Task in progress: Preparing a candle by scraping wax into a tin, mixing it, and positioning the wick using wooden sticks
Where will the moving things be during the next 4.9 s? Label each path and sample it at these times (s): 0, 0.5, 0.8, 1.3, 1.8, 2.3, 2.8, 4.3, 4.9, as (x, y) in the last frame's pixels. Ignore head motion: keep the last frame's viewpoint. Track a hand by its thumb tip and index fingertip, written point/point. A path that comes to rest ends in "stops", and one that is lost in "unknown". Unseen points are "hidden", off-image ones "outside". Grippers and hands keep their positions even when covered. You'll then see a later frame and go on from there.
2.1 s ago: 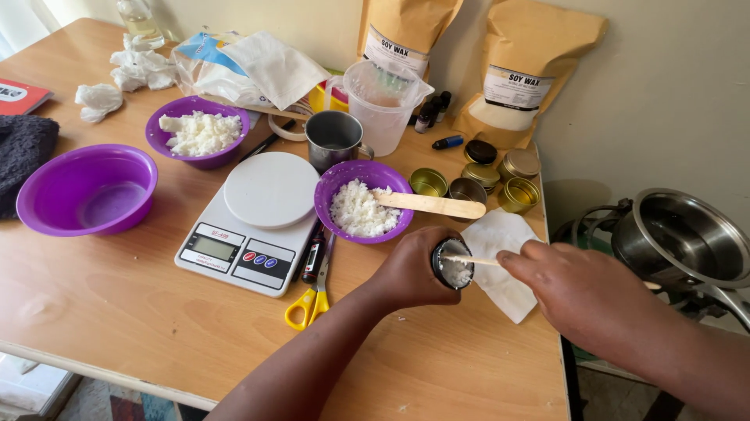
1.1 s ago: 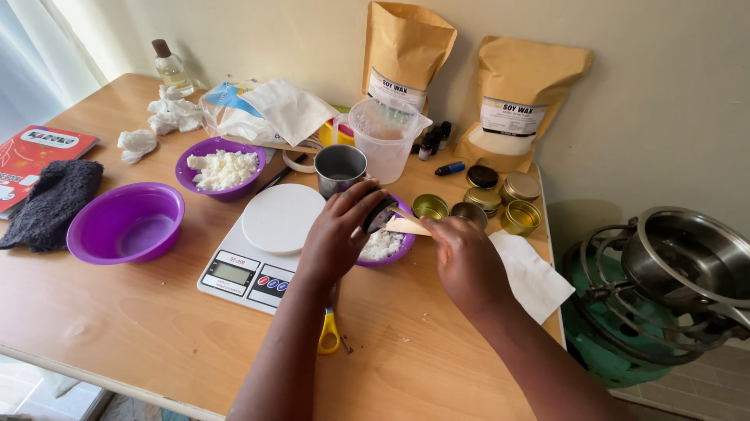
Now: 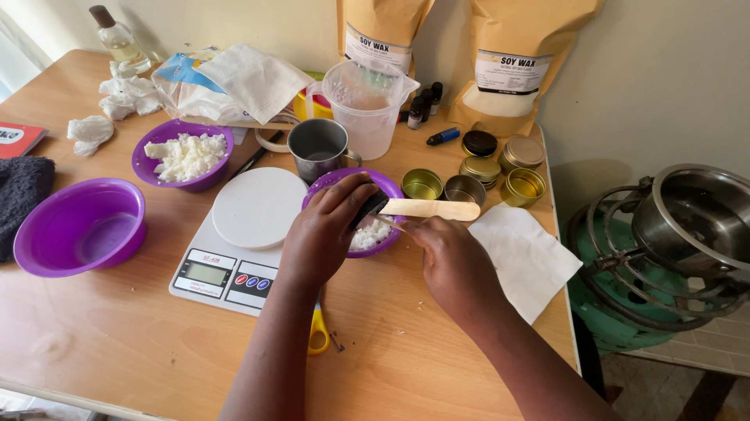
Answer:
small black jar: (368, 209) (362, 208) (367, 210) (364, 208) (350, 199) (369, 214) (371, 212) (331, 187) (358, 198)
flat wooden stick: (398, 227) (404, 214) (402, 233) (406, 272) (397, 254) (406, 235) (398, 242) (407, 242) (406, 261)
left hand: (355, 216)/(377, 186) (346, 222)/(367, 181) (357, 216)/(376, 186) (356, 213)/(368, 181) (339, 207)/(348, 170) (364, 215)/(380, 192) (362, 214)/(381, 193) (332, 214)/(319, 162) (354, 210)/(352, 169)
right hand: (428, 244)/(404, 230) (435, 243)/(413, 219) (424, 249)/(410, 244) (395, 255)/(375, 264) (404, 267)/(394, 247) (427, 254)/(408, 244) (416, 250)/(401, 256) (421, 256)/(407, 232) (405, 262)/(395, 265)

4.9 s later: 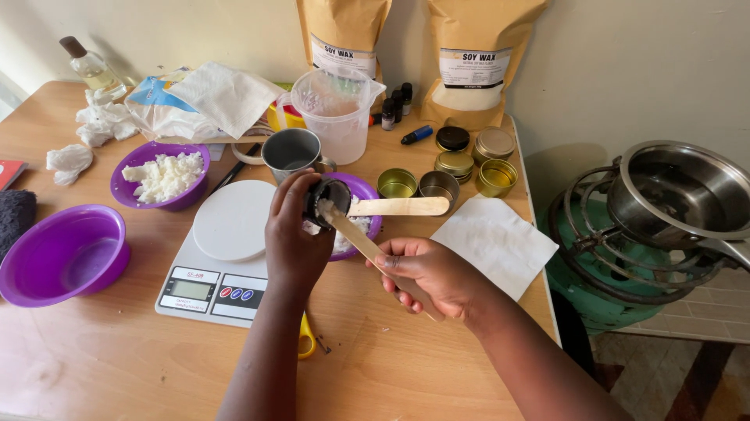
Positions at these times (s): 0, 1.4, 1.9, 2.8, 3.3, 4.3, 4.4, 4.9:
small black jar: (327, 202) (327, 207) (319, 205) (326, 207) (341, 211) (287, 191) (279, 190) (375, 251)
flat wooden stick: (380, 260) (375, 231) (390, 231) (377, 236) (380, 238) (383, 220) (381, 220) (402, 220)
left hand: (325, 214)/(317, 175) (318, 216)/(324, 178) (305, 218)/(320, 178) (312, 214)/(324, 179) (329, 215)/(346, 184) (298, 215)/(266, 171) (304, 204)/(255, 174) (389, 306)/(372, 219)
right hand: (378, 260)/(370, 265) (405, 255)/(364, 227) (402, 246)/(385, 219) (403, 262)/(370, 234) (403, 252)/(382, 249) (404, 265)/(383, 227) (413, 262)/(394, 226) (414, 226)/(412, 215)

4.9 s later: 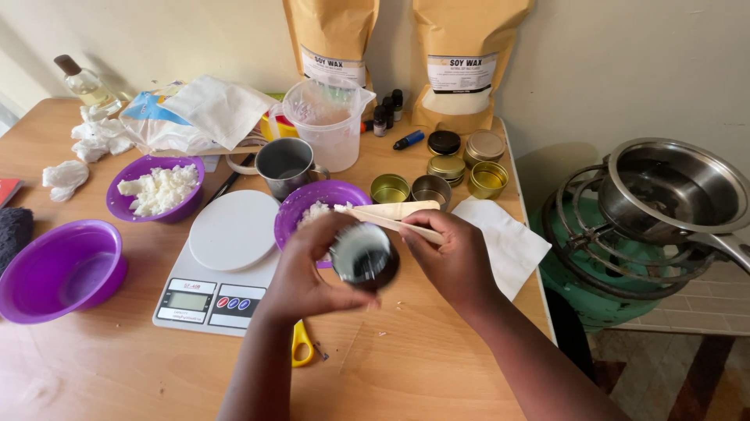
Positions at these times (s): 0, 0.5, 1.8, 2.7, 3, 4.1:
small black jar: (364, 256) (439, 322) (436, 338) stops
flat wooden stick: (393, 225) (400, 219) (292, 210) (278, 208) stops
left hand: (381, 310)/(362, 224) (425, 364)/(453, 299) (300, 200)/(294, 212) (295, 199)/(288, 218) (293, 199)/(289, 214) (289, 198)/(288, 207)
right hand: (405, 230)/(403, 219) (412, 227)/(407, 214) (401, 302)/(411, 303) (364, 315)/(366, 313) (376, 330)/(377, 326) (350, 247)/(341, 237)

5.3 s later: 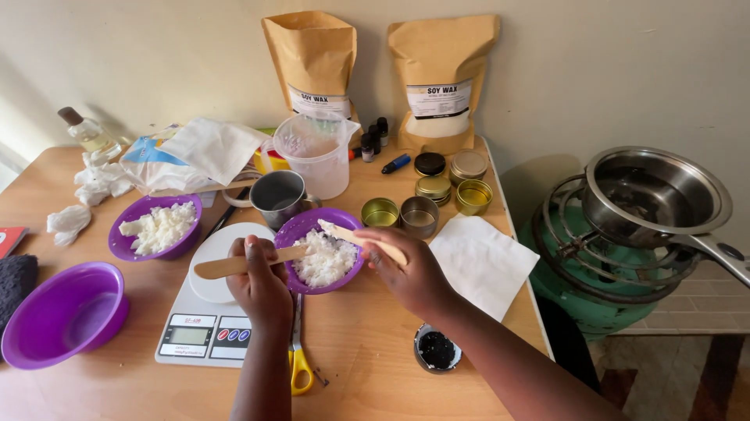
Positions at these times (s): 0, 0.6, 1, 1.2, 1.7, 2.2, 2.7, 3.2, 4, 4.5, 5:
flat wooden stick: (364, 241) (348, 255) (348, 258) (349, 253) (338, 266) (343, 265) (338, 261) (340, 269) (359, 250) (341, 258) (356, 256)
left hand: (246, 239)/(271, 257) (249, 235)/(272, 258) (229, 238)/(261, 258) (230, 238)/(262, 260) (238, 236)/(267, 257) (224, 243)/(255, 261) (230, 242)/(259, 258) (231, 247)/(255, 268) (254, 228)/(253, 223) (268, 237)/(268, 234) (245, 242)/(265, 232)
right hand: (366, 245)/(355, 228) (357, 257)/(339, 242) (358, 260)/(341, 245) (359, 259)/(343, 241) (345, 282)/(329, 258) (347, 273)/(329, 262) (347, 275)/(326, 257) (344, 288)/(330, 267) (362, 255)/(351, 239) (350, 272)/(333, 249) (357, 262)/(342, 245)

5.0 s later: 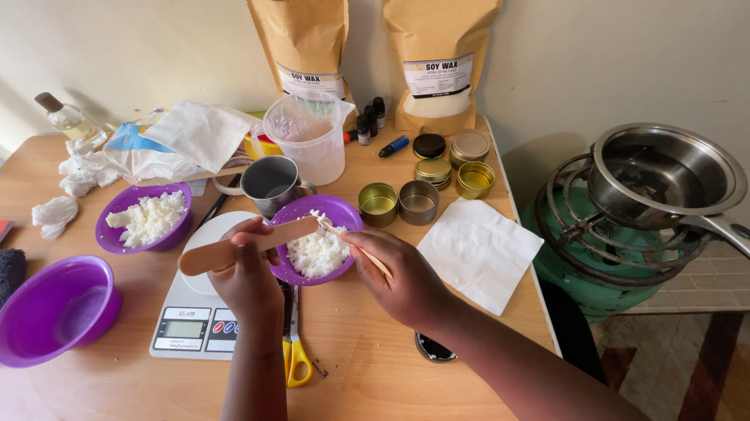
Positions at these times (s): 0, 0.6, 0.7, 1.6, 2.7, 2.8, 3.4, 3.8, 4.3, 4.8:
flat wooden stick: (250, 243) (250, 252) (248, 253) (241, 254) (239, 257) (238, 256) (251, 251) (246, 252) (238, 252) (238, 252)
flat wooden stick: (354, 246) (347, 241) (348, 241) (344, 245) (339, 252) (334, 249) (317, 252) (325, 253) (337, 243) (307, 260)
left hand: (236, 233)/(258, 221) (226, 235)/(260, 235) (230, 230)/(260, 231) (203, 231)/(234, 255) (184, 248)/(217, 267) (188, 245)/(222, 263) (194, 240)/(231, 260) (194, 236)/(232, 262) (176, 246)/(219, 268) (176, 250)/(210, 267)
right hand: (355, 252)/(339, 234) (351, 254)/(334, 233) (352, 254)/(334, 232) (350, 260)/(331, 238) (343, 271)/(330, 248) (339, 274)/(322, 252) (329, 287)/(311, 265) (334, 279)/(316, 254) (344, 271)/(331, 244) (332, 302)/(309, 273)

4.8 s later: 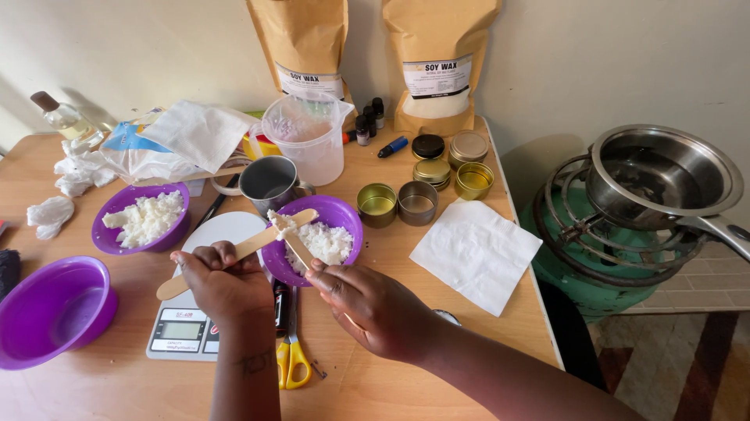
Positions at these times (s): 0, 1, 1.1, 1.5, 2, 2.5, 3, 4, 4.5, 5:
flat wooden stick: (238, 253) (227, 255) (237, 252) (249, 254) (278, 268) (338, 282) (326, 268) (290, 268) (330, 275) (333, 262)
flat wooden stick: (308, 261) (355, 232) (359, 227) (369, 229) (381, 231) (385, 226) (385, 223) (380, 229) (368, 233) (383, 224)
left hand: (175, 251)/(210, 268) (168, 251)/(198, 262) (192, 250)/(219, 262) (220, 250)/(241, 269) (250, 273)/(281, 291) (344, 302)/(350, 303) (335, 277)/(339, 290) (278, 269)/(306, 279) (331, 283)/(345, 291) (350, 266)/(347, 284)
right hand: (332, 303)/(310, 274) (371, 228)/(379, 208) (376, 222)/(391, 202) (385, 214)/(386, 215) (385, 221)/(365, 221) (393, 216)/(373, 218) (396, 213)/(375, 213) (380, 226)/(376, 227) (374, 235)/(367, 227) (392, 222)/(390, 218)

